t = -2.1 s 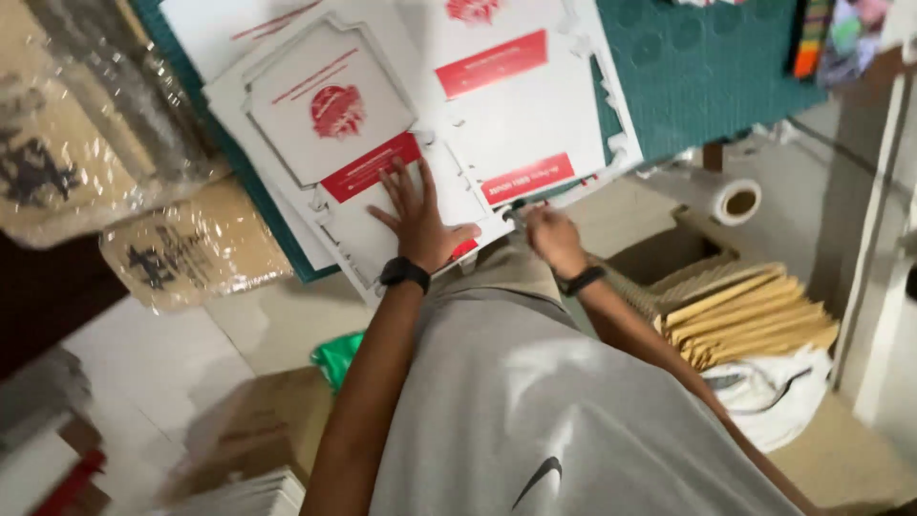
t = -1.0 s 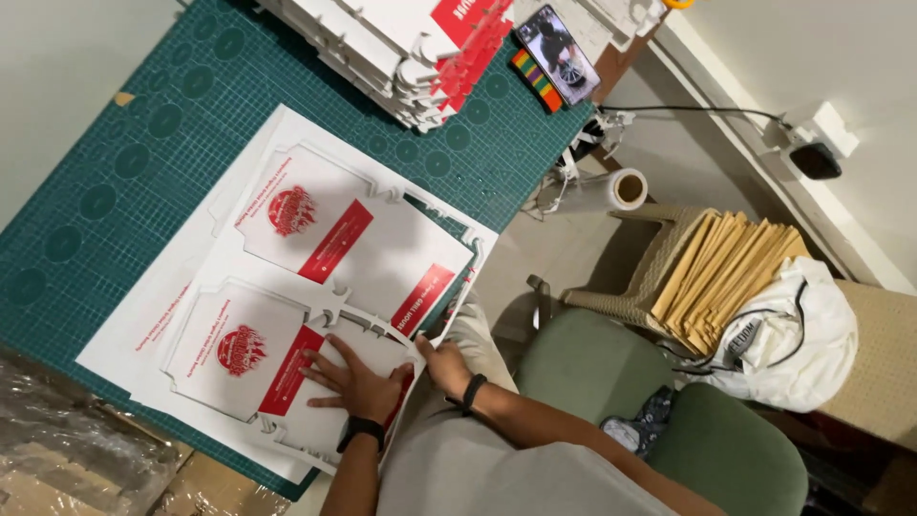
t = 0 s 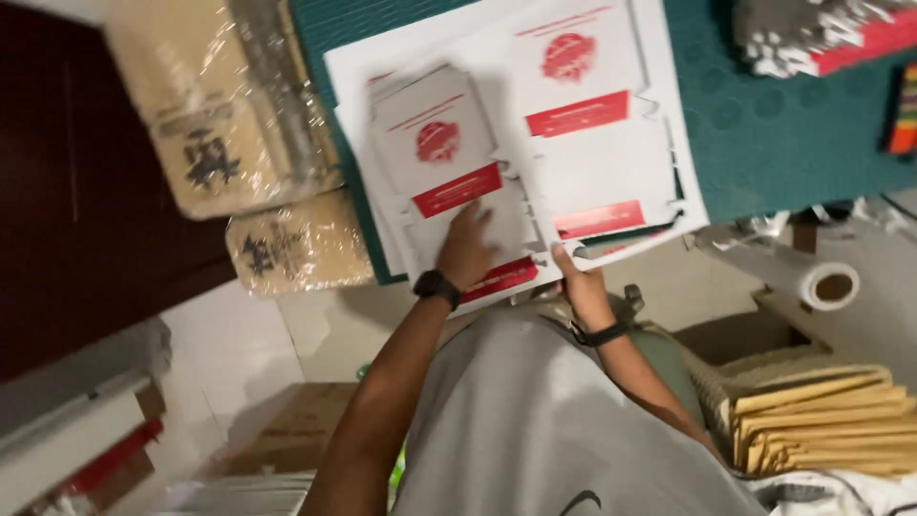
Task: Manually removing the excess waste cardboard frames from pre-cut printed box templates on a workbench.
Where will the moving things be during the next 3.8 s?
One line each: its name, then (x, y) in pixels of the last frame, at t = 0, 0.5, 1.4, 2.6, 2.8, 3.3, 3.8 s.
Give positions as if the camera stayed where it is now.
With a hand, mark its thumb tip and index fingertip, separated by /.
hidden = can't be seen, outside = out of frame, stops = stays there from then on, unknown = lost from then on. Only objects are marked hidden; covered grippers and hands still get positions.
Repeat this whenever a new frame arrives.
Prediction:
left hand: (497, 243)/(489, 202) (410, 229)/(400, 194) (395, 221)/(391, 187) (397, 222)/(393, 184) (397, 222)/(393, 189) (401, 223)/(400, 191) (382, 225)/(386, 183)
right hand: (556, 244)/(562, 261) (552, 246)/(550, 274) (556, 254)/(548, 286) (669, 118)/(652, 87) (671, 117)/(652, 84) (675, 117)/(653, 86) (665, 129)/(647, 84)

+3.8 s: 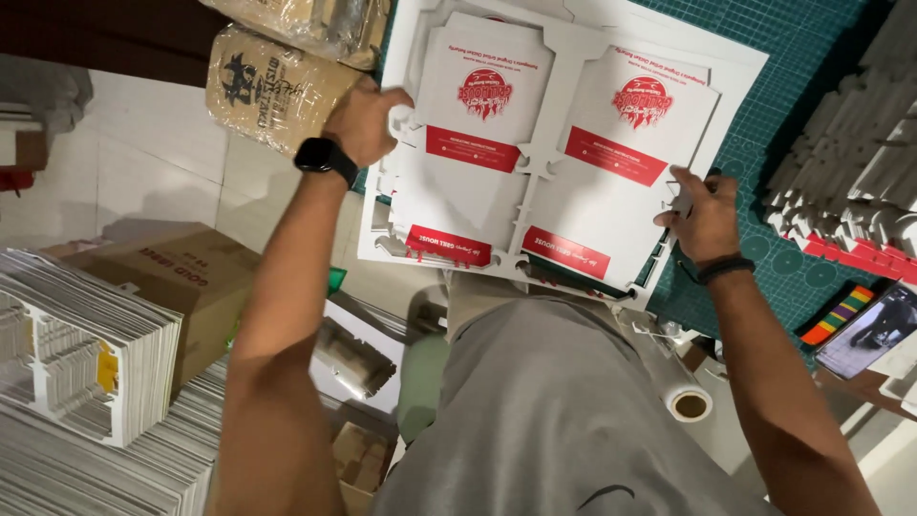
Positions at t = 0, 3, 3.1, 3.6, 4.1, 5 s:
white cardboard waste frame: (537, 155) (439, 180) (422, 240) outside outside (53, 385)
right hand: (664, 218)/(677, 172) (676, 235)/(670, 205) (644, 225)/(636, 191) (98, 223)/(26, 225) outside outside

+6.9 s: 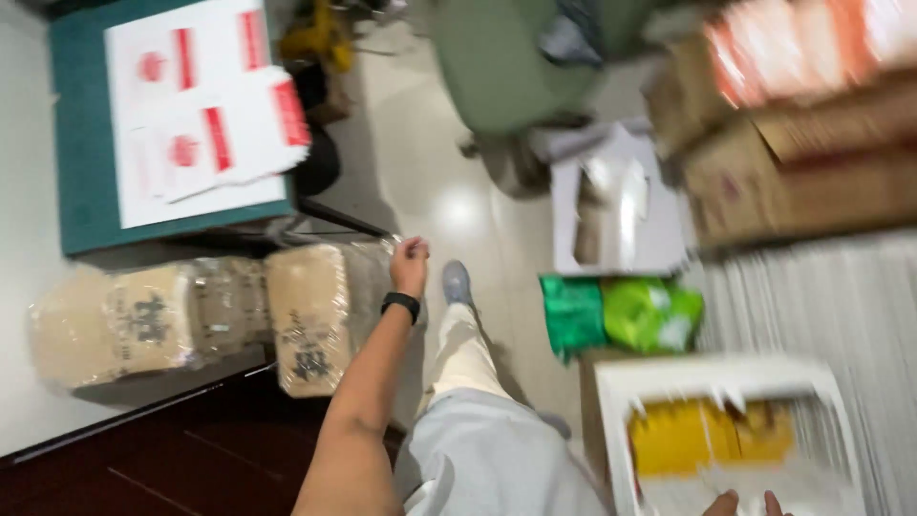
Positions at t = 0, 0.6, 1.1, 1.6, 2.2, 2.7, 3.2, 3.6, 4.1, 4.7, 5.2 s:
red and white die-cut box blanks: (222, 138) (187, 108) outside outside outside stops
white printed cardboard sheet: (193, 93) (193, 93) (193, 93) (193, 93) (193, 93) (217, 128) (215, 127) (198, 55) (221, 122) (202, 111) (193, 100)
left hand: (425, 244)/(423, 239) (270, 140)/(297, 144) outside outside (235, 162)/(246, 176) (300, 173)/(321, 198) (305, 95)/(300, 98) outside (310, 85)/(323, 90) (285, 35)/(240, 23) (281, 32)/(239, 26)

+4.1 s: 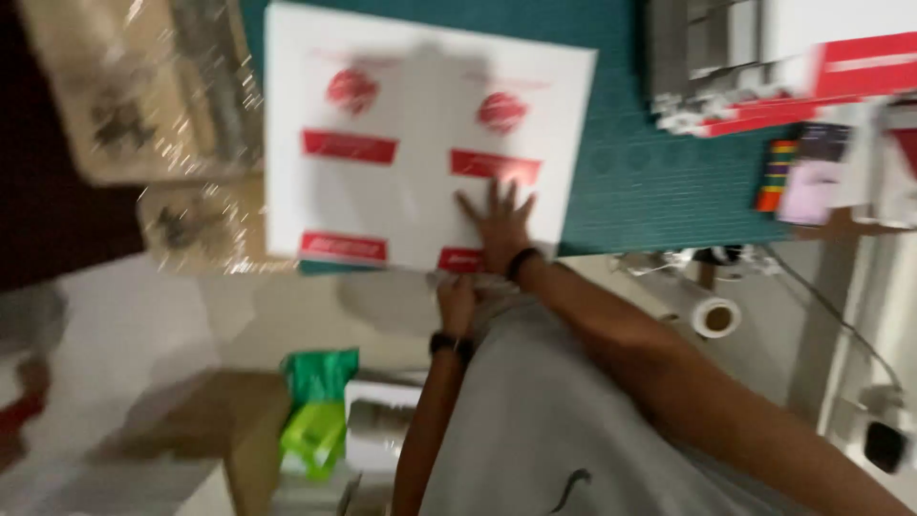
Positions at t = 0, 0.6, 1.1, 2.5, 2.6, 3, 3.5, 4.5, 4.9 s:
white printed cardboard sheet: (423, 151) (423, 142) (433, 136) (419, 137) (419, 139) (424, 123) (427, 118) (428, 101) (420, 134)
red and white die-cut box blanks: hidden (493, 160) (492, 157) (496, 153) (495, 153) (499, 146) (505, 143) (500, 154) (500, 154)
left hand: (471, 271)/(473, 276) (519, 266)/(545, 202) (523, 262)/(546, 194) (558, 99)/(499, 53) (559, 98)/(498, 51) (560, 94)/(504, 46) (563, 95)/(512, 47) (471, 62)/(441, 4) (458, 47)/(447, 18)
right hand: (476, 263)/(455, 194) (553, 259)/(531, 285) (546, 259)/(524, 282) (569, 103)/(572, 111) (568, 107)/(571, 111) (568, 93)/(568, 98) (575, 80)/(574, 83) (574, 86)/(566, 91) (568, 125)/(591, 110)

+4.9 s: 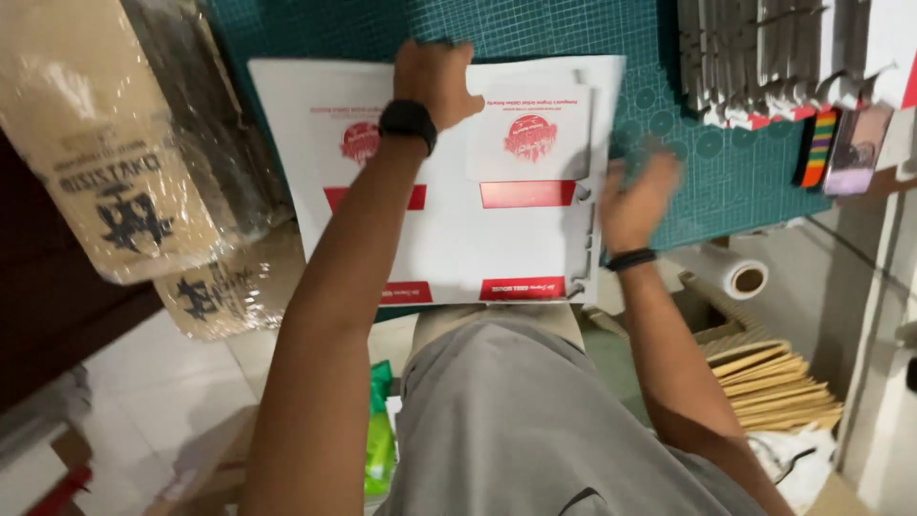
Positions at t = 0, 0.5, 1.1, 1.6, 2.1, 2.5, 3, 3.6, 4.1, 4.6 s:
white printed cardboard sheet: (447, 189) (396, 219) (447, 205) (462, 203) (466, 208) (466, 205) (473, 183) (464, 198) (478, 207) (494, 218)
red and white die-cut box blanks: (526, 192) (522, 202) (522, 204) (540, 196) (542, 192) (544, 194) (548, 182) (543, 186) (549, 193) (550, 192)
left hand: (475, 99)/(460, 73) (430, 220)/(394, 224) (440, 306)/(432, 320) (516, 289)/(480, 288) (517, 302)/(512, 312) (469, 300)/(481, 311) (485, 303)/(479, 307) (529, 315)/(519, 325) (601, 317)/(595, 297) (588, 303)/(591, 279)
right hand: (606, 166)/(629, 150) (485, 215)/(485, 228) (477, 208)/(485, 230) (499, 313)/(515, 309) (504, 307)/(530, 304) (492, 295)/(519, 305) (506, 287)/(514, 286) (606, 261)/(632, 253) (612, 275)/(617, 270) (609, 267)/(611, 259)

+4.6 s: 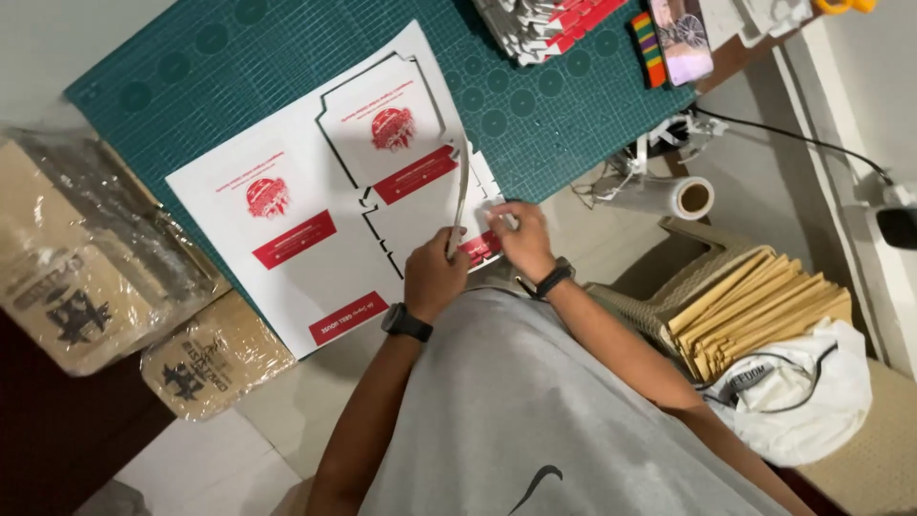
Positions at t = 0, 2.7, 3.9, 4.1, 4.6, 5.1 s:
white printed cardboard sheet: (344, 208) (371, 209) (345, 227) (343, 204) (360, 191) (361, 200)
left hand: (463, 256)/(464, 235) (394, 311)/(404, 308) (329, 353)/(310, 363) (283, 290)/(250, 293) (264, 218)/(272, 223) (255, 236)/(265, 245)
right hand: (488, 221)/(490, 214) (467, 188)/(446, 161) (370, 287)/(341, 266) (375, 218)/(353, 205) (296, 222)/(308, 230) (315, 228)/(337, 236)

